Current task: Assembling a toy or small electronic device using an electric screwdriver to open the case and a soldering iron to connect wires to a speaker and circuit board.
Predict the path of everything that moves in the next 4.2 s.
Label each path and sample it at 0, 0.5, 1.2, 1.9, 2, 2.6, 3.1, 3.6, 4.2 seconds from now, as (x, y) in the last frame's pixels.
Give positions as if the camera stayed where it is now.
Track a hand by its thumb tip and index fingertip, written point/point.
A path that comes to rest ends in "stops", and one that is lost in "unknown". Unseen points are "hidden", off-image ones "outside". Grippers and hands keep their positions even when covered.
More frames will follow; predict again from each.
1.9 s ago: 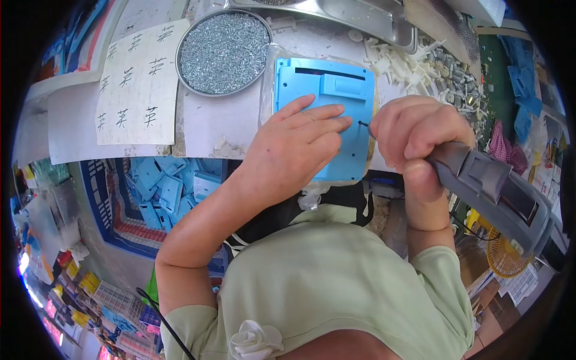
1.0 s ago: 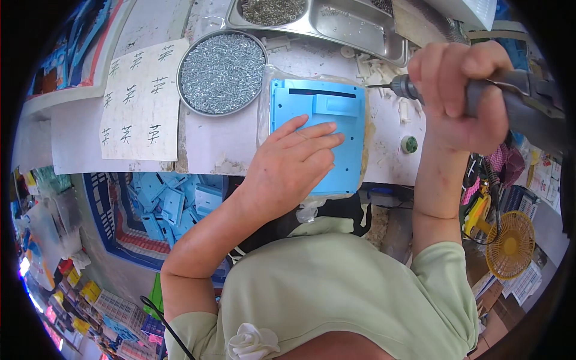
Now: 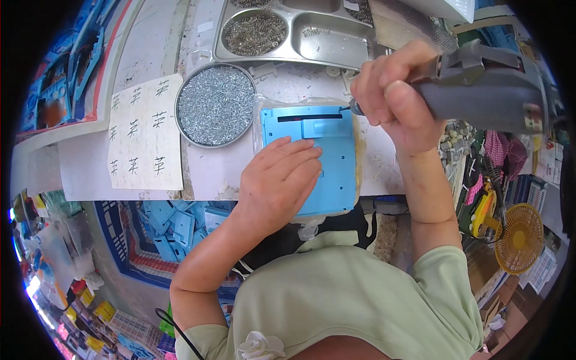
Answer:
gray electric screwdriver: (459, 92) (453, 116) (376, 136) (303, 62) (291, 56) (292, 162) (305, 235) (321, 266) (321, 293)
left hand: (312, 171)/(317, 165) (315, 168)/(318, 162) (279, 166)/(280, 157) (301, 180)/(301, 178) (300, 180)/(301, 177) (292, 174)/(291, 166) (276, 177)/(269, 168) (218, 104)/(211, 107) (283, 212)/(277, 211)
right hand: (396, 95)/(389, 83) (471, 145)/(440, 87) (406, 163)/(344, 108) (238, 94)/(256, 89) (242, 87)/(263, 83) (328, 226)/(274, 138) (326, 292)/(286, 212) (240, 254)/(262, 228) (349, 351)/(314, 295)

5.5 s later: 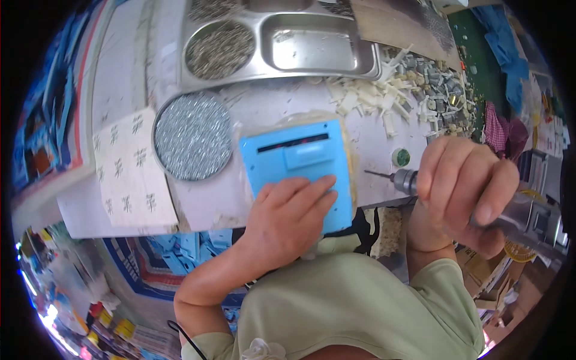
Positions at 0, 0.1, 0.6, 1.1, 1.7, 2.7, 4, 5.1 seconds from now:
gray electric screwdriver: (493, 209) (485, 198) (471, 210) (477, 182) (507, 180) (495, 155) hidden outside
closed blue plastic toy case: (299, 178) (297, 178) (301, 176) (300, 184) (121, 225) hidden hidden hidden
open blue toy case with circuit board: hidden hidden hidden hidden hidden (61, 95) (300, 178) (297, 172)
left hand: (310, 218)/(332, 199) (308, 220)/(332, 198) (307, 208)/(329, 191) (309, 197)/(327, 189) (115, 255)/(110, 255) (76, 103)/(71, 106) (318, 232)/(325, 221) (274, 239)/(270, 229)
right hand: (480, 275)/(476, 229) (474, 259)/(468, 211) (458, 262)/(444, 207) (420, 234)/(421, 208) (531, 240)/(527, 226) (515, 199)/(498, 133) (344, 217)/(334, 205) (293, 242)/(285, 229)

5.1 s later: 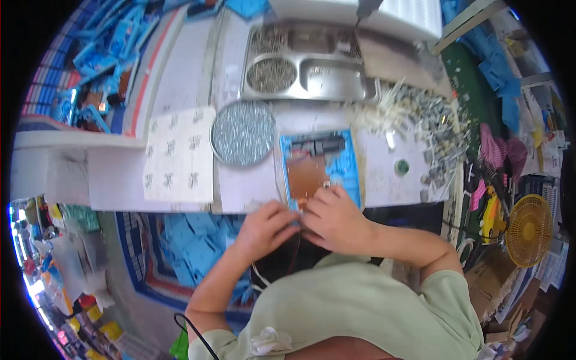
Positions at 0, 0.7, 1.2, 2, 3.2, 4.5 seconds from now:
open blue toy case with circuit board: (320, 171) (321, 184) (325, 178) (318, 175) (326, 177) (326, 177)
flat white plastic lever: (391, 139) (391, 139) (391, 139) (394, 141) (363, 201) (359, 184)
left hand: (294, 230)/(293, 218) (297, 234)/(298, 225) (296, 230)/(301, 219) (292, 230)/(297, 217) (314, 187)/(318, 180) (323, 175)/(321, 172)
right hand: (311, 232)/(306, 217) outside (453, 42)/(446, 31) (396, 146)/(404, 139) (370, 211)/(368, 191) (369, 192)/(367, 180)

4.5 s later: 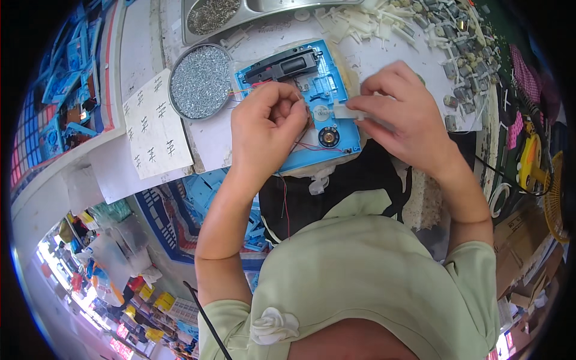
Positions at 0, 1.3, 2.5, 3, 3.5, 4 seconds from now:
flat white plastic lever: (347, 112) (331, 113) stops
small silver motor: hidden (449, 77) (459, 124) (542, 133) (437, 151) (438, 89)
thin white strip: hidden hidden hidden (529, 178) (368, 176) hidden
left hand: (300, 108)/(296, 105) (310, 105)/(306, 100) outside (481, 3)/(476, 3) (234, 226)/(232, 206) (187, 304)/(186, 305)
right hand: (367, 120)/(358, 105) (442, 78)/(448, 69) (454, 142)/(458, 102) (536, 143)/(551, 131) (441, 164)/(442, 132) (436, 101)/(435, 78)

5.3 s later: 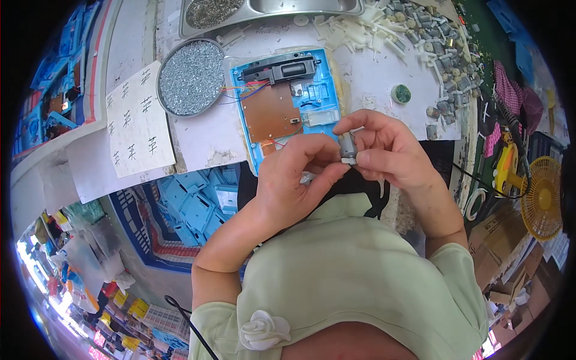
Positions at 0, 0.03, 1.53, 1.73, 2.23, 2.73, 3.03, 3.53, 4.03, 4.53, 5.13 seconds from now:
small silver motor: (347, 146) (346, 146) (334, 146) (352, 113) (323, 90) (312, 89) (310, 91) (308, 94) (318, 93) (320, 93) (326, 94)
left hand: (340, 168)/(329, 145) (340, 169)/(328, 145) (312, 162)/(312, 151) (310, 132)/(310, 119) (260, 115)/(254, 102) (260, 119)/(259, 115) (247, 119)/(239, 102) (270, 129)/(268, 110) (299, 93)/(302, 79) (296, 93)/(299, 84) (314, 91)/(317, 87)
right hand: (356, 160)/(332, 127) (355, 160)/(332, 127) (346, 154)/(337, 144) (356, 123)/(353, 106) (328, 100)/(326, 81) (311, 92)/(304, 76) (287, 98)/(283, 91) (315, 90)/(314, 85) (316, 89)/(320, 81) (330, 93)/(335, 87) (381, 88)/(385, 77)

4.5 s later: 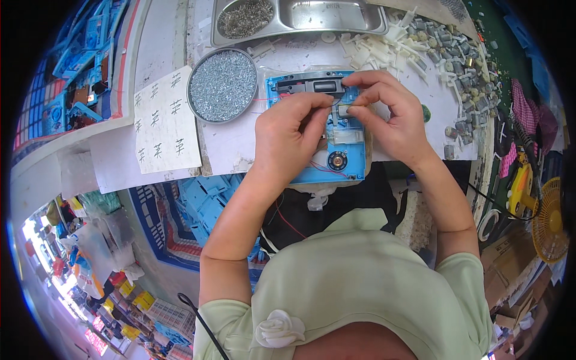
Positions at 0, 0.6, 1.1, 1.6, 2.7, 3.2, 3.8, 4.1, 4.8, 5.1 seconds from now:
black-handled soldering iron: (527, 142) (527, 142) (531, 152) (493, 195) (414, 140) (421, 143) (431, 147) (429, 148) (415, 147) (415, 147)
left hand: (322, 109)/(325, 100) (339, 109)/(342, 105) (336, 114)/(338, 106) (332, 115)/(335, 106) (332, 117)/(336, 108) (331, 117)/(336, 108) (330, 118)/(335, 109) (332, 124)/(337, 115) stops
right hand: (353, 111)/(359, 105) (401, 107)/(405, 98) (531, 156)/(530, 150) (489, 192)/(495, 177) (392, 159)/(399, 140) (401, 160)/(409, 143) (403, 164)/(412, 147) (401, 167)/(409, 149) (393, 168)/(400, 150) (395, 167)/(402, 150)

